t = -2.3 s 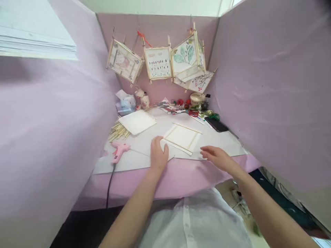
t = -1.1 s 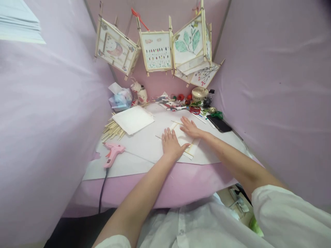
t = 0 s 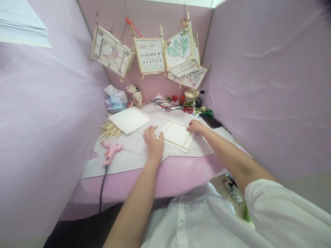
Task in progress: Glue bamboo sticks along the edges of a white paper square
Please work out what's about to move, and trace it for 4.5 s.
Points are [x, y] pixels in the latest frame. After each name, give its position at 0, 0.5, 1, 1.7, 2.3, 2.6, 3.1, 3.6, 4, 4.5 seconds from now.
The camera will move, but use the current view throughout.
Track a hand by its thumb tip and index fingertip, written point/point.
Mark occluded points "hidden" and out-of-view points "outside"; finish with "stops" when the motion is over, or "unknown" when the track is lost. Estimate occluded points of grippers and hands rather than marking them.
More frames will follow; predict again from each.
white paper square with bamboo frame: [177, 135] [187, 102] [178, 128] [180, 128] [173, 132] stops
left hand: [160, 133]/[157, 128] [157, 132]/[156, 129] [160, 135]/[157, 132] [182, 148]/[179, 141] [189, 152]/[189, 144] [166, 144]/[169, 139] [167, 144]/[170, 141] [170, 144]/[171, 141] [166, 139]/[166, 141] [163, 139]/[163, 141]
right hand: [186, 126]/[188, 124] [194, 99]/[194, 98] [176, 136]/[175, 130] [197, 132]/[198, 128] [190, 131]/[191, 126] [193, 141]/[188, 135] [194, 138]/[190, 137] [191, 136]/[189, 137] stops

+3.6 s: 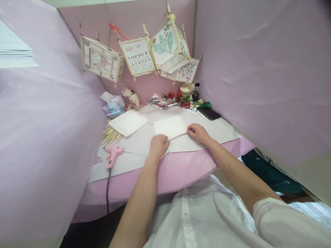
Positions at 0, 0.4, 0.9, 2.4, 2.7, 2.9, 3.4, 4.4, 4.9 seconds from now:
pink hot glue gun: [114, 154] [114, 154] [114, 154] [120, 153] [126, 137] [146, 132] [175, 129] stops
left hand: [168, 142]/[169, 139] [164, 137]/[165, 139] [161, 138]/[162, 139] [122, 156]/[118, 153] [127, 140]/[131, 141] [147, 132]/[151, 136] [179, 131]/[177, 136] [180, 133]/[177, 140] [179, 134]/[179, 143]
right hand: [189, 131]/[187, 132] [189, 131]/[188, 132] [188, 131]/[188, 132] [196, 138]/[192, 137] [195, 137]/[190, 132] [192, 138]/[188, 131] [197, 132]/[193, 133] [186, 117]/[183, 117] [186, 118]/[183, 118]

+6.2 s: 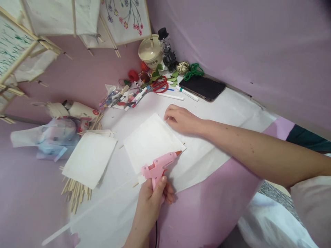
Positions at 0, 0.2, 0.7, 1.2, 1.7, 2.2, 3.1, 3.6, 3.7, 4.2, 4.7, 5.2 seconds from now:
pink hot glue gun: [159, 166] [157, 166] [152, 174] [147, 176] [143, 183] [135, 190] [129, 199] [126, 203] [126, 203] [118, 212] stops
left hand: [166, 174]/[172, 191] [165, 175]/[170, 192] [158, 182]/[164, 197] [155, 185]/[160, 200] [150, 191]/[156, 206] [143, 199]/[149, 211] [138, 207]/[142, 219] [135, 210]/[140, 227] [135, 210]/[140, 227] [126, 219]/[134, 231] [125, 220]/[133, 236] [125, 221]/[132, 240]

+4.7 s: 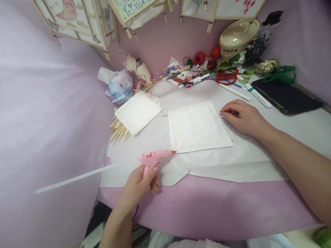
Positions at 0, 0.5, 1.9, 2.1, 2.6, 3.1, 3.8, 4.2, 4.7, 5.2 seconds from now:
pink hot glue gun: [153, 159] [152, 160] [149, 158] [162, 157] [172, 152] [129, 152] [133, 158] stops
left hand: [157, 166]/[158, 182] [157, 168]/[156, 183] [158, 167]/[157, 179] [169, 167]/[169, 176] [180, 162]/[176, 176] [138, 164]/[135, 165] [137, 159]/[131, 151] [165, 147]/[169, 151] [166, 151]/[169, 154] [166, 151]/[169, 153]
right hand: [222, 114]/[221, 115] [224, 114]/[221, 115] [223, 114]/[221, 115] [224, 114]/[221, 115] [225, 114]/[221, 115] [227, 113]/[221, 114] [207, 180]/[199, 165] [191, 176]/[191, 156] [190, 177]/[191, 154] [188, 176]/[189, 152]

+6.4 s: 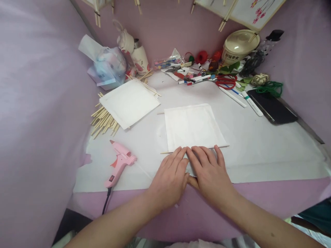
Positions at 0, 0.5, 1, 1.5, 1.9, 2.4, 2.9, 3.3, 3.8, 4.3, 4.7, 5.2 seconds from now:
left hand: [184, 172]/[191, 159] [185, 172]/[184, 166] [189, 172]/[191, 158] [189, 174]/[189, 160] [190, 173]/[189, 159] [190, 173]/[189, 159] [203, 172]/[202, 159] [188, 172]/[187, 153] [187, 175]/[185, 150] [189, 176]/[186, 153] [186, 177]/[182, 152] [201, 176]/[198, 154]
right hand: [186, 169]/[186, 149] [186, 170]/[186, 149] [185, 174]/[189, 149] [201, 179]/[205, 150] [200, 174]/[205, 147] [205, 167]/[212, 145] [207, 162]/[198, 150] [222, 161]/[219, 144] [221, 158]/[222, 138] [216, 163]/[215, 145] [219, 164]/[220, 146] [201, 162]/[197, 148]

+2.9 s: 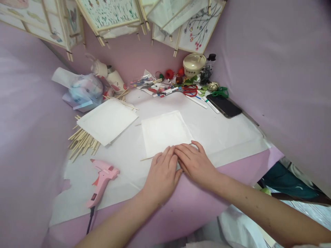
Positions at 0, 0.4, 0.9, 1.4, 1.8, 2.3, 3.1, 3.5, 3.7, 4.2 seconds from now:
white paper square with bamboo frame: [166, 133] [167, 132] [167, 133] [167, 133] [167, 133] [166, 134] [163, 135] [167, 139] [166, 142] [165, 138]
left hand: [179, 169]/[178, 158] [169, 172]/[165, 156] [168, 176]/[162, 153] [170, 176]/[164, 156] [167, 178]/[160, 156] [179, 173]/[174, 154] [164, 177]/[157, 153] [177, 188]/[171, 162] [200, 212]/[200, 176] [154, 160]/[150, 147]
right hand: [181, 159]/[173, 151] [193, 156]/[188, 142] [192, 153]/[190, 137] [189, 158]/[186, 144] [192, 159]/[190, 144] [177, 161]/[173, 149] [187, 160]/[183, 147] [197, 142]/[191, 142] [200, 119]/[198, 111] [182, 148]/[182, 129]

